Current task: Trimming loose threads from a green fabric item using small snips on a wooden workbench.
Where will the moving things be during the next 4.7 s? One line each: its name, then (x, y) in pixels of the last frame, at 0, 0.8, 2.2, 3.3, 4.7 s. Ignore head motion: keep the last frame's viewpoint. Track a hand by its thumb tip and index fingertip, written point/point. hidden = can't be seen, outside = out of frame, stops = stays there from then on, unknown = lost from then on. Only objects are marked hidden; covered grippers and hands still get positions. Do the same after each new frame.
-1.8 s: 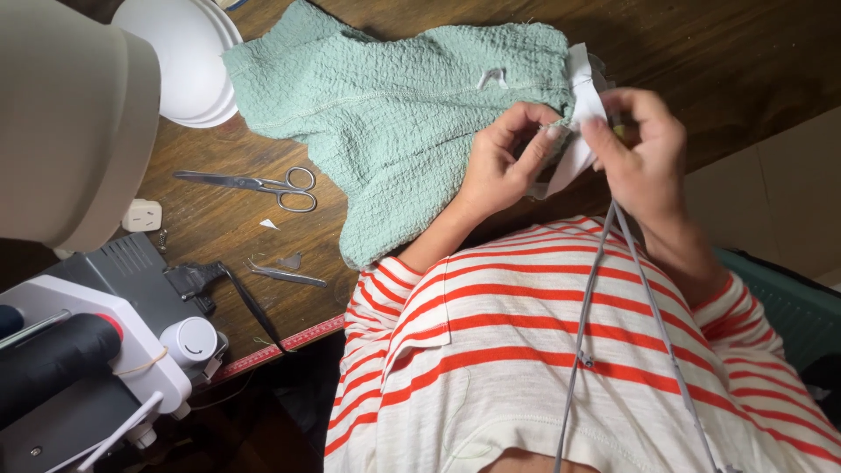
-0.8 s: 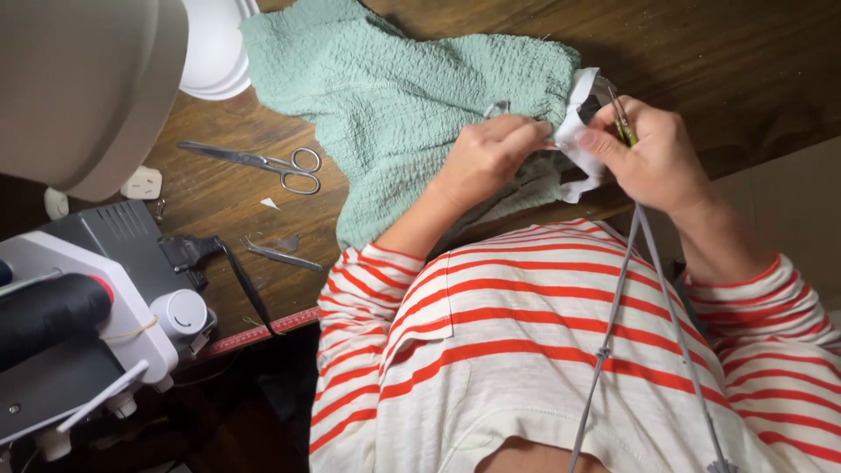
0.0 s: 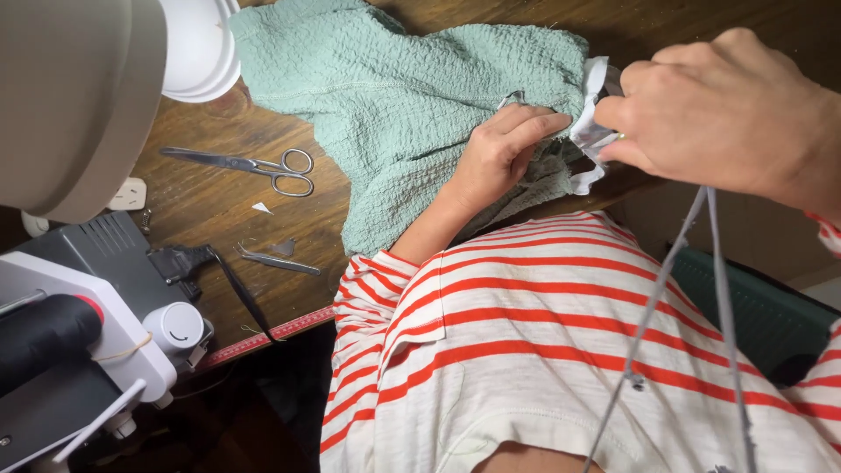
yellow-green thread snips: (610, 138) (594, 136) (604, 160) (599, 169) (627, 123)
left hand: (536, 128)/(567, 120) (543, 126)/(571, 122) (547, 158)/(545, 142) (555, 162)/(561, 148) (574, 154)/(557, 114)
right hand: (607, 157)/(638, 119) (595, 152)/(632, 120) (572, 178)/(589, 152) (572, 170)/(603, 171) (582, 133)/(617, 125)

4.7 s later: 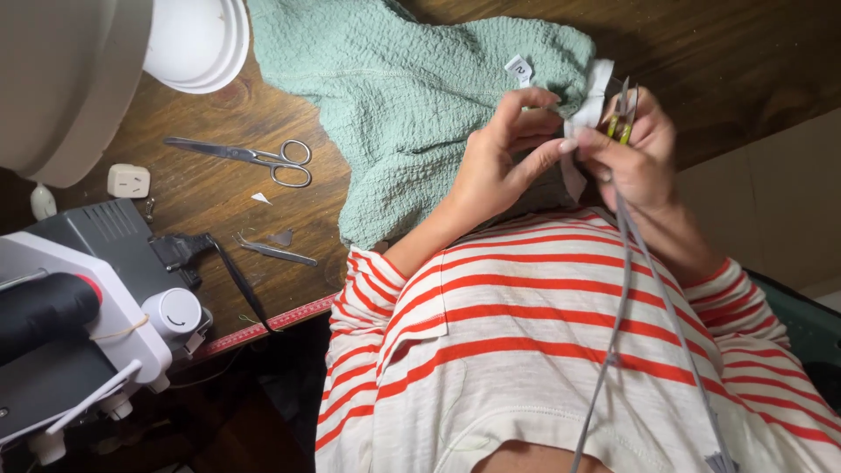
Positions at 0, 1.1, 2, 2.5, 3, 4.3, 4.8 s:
yellow-green thread snips: (622, 118) (630, 143) (636, 149) (627, 154) (635, 159) (649, 164) (644, 162)
left hand: (568, 148)/(551, 108) (581, 148)/(587, 95) (590, 152)/(601, 101) (595, 152)/(611, 104) (594, 157)/(616, 102) (592, 164)/(615, 95) (591, 170)/(615, 100)
right hand: (578, 129)/(612, 121) (602, 151)/(621, 134) (610, 156)/(643, 137) (603, 151)/(641, 147) (605, 151)/(641, 149) (623, 164)/(652, 159) (615, 163)/(646, 158)

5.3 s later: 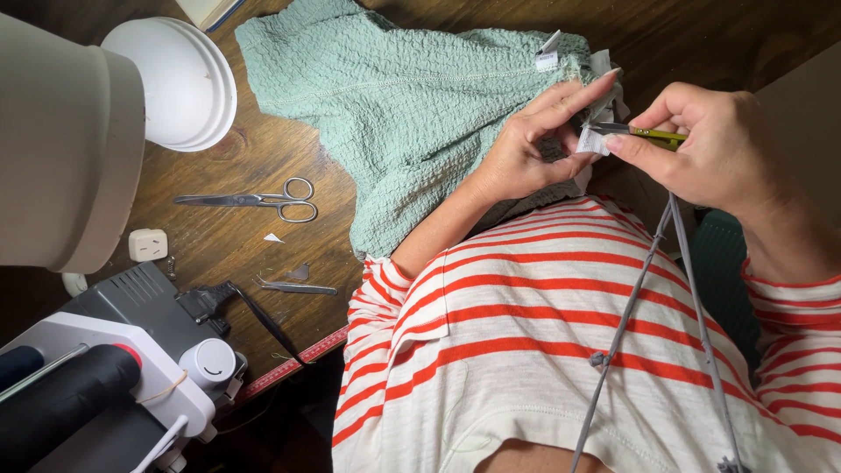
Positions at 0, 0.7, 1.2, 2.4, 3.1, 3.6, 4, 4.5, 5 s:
yellow-green thread snips: (640, 134) (640, 134) (639, 133) (634, 94) (619, 139) (634, 147) (595, 117) stops
left hand: (593, 154)/(607, 81) (591, 149)/(604, 72) (593, 154)/(608, 73) (552, 125)/(533, 126) (522, 109)/(543, 105) (564, 127)/(552, 93) (566, 132)/(562, 95) (569, 130)/(563, 94) (570, 127)/(564, 90)
right hand: (612, 142)/(642, 127) (610, 142)/(650, 124) (612, 146)/(642, 127) (592, 85)/(601, 88) (585, 141)/(589, 144) (594, 143)/(598, 135) (595, 129)/(616, 115) (598, 124)/(628, 115) (595, 123)/(627, 120)

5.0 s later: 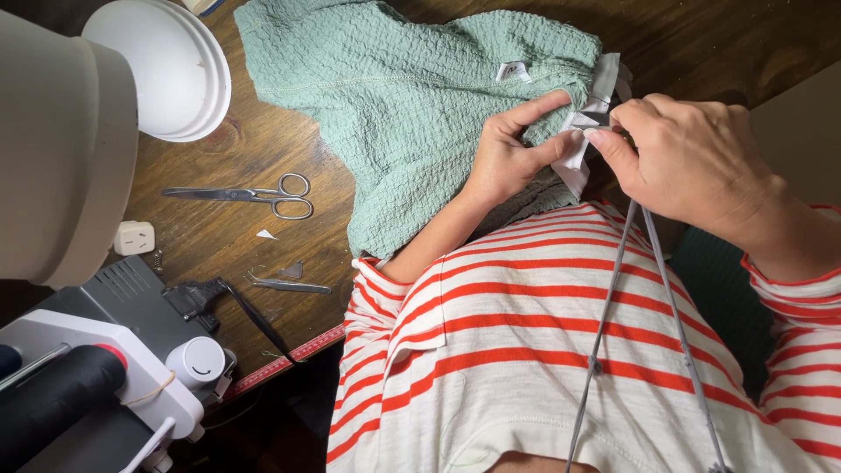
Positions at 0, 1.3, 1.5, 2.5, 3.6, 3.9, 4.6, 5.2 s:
yellow-green thread snips: (599, 124) (610, 128) (612, 130) hidden (620, 138) (619, 134) (632, 145) (625, 142)
left hand: (574, 137)/(569, 99) (575, 143)/(573, 96) (579, 147)/(575, 98) (582, 149)/(585, 101) (581, 153)/(583, 100) (579, 155)/(587, 105) (588, 161)/(589, 101) (586, 160)/(592, 105)
right hand: (600, 135)/(631, 133) (585, 124)/(617, 133) (593, 128)/(621, 137) (599, 124)/(619, 148) (596, 137)/(623, 146) (590, 132)/(622, 138) (602, 147)/(634, 152) (593, 131)/(627, 142)

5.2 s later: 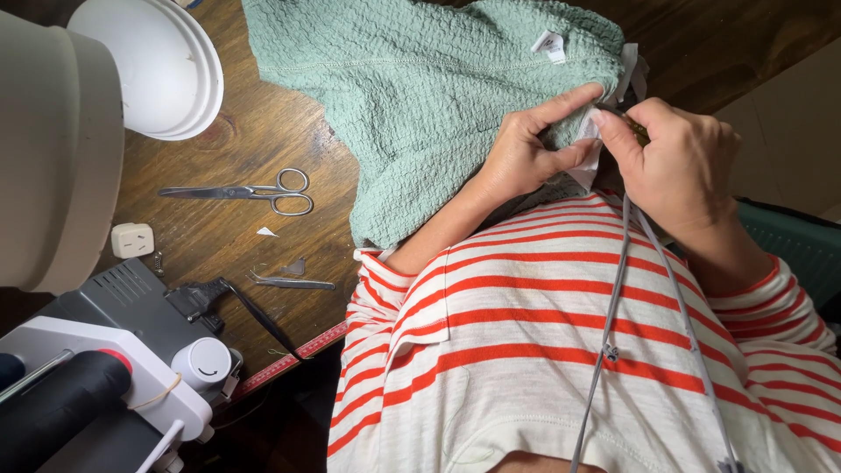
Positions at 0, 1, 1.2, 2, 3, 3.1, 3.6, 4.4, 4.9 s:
yellow-green thread snips: (632, 126) (639, 134) (642, 136) (656, 92) (666, 108) (683, 92) (673, 69) (639, 168) (639, 169)
left hand: (593, 146)/(598, 88) (591, 146)/(592, 82) (593, 147)/(592, 84) (483, 139)/(500, 82) (582, 130)/(581, 134) (585, 132)/(582, 141) (590, 128)/(585, 136) (601, 122)/(609, 121) (602, 121)/(607, 123)
right hand: (599, 116)/(634, 126) (599, 132)/(631, 138) (607, 128)/(633, 136) (604, 93)/(640, 91) (613, 99)/(634, 99) (624, 91)/(648, 90) (608, 81)/(638, 74) (647, 132)/(610, 175) (645, 131)/(610, 173)

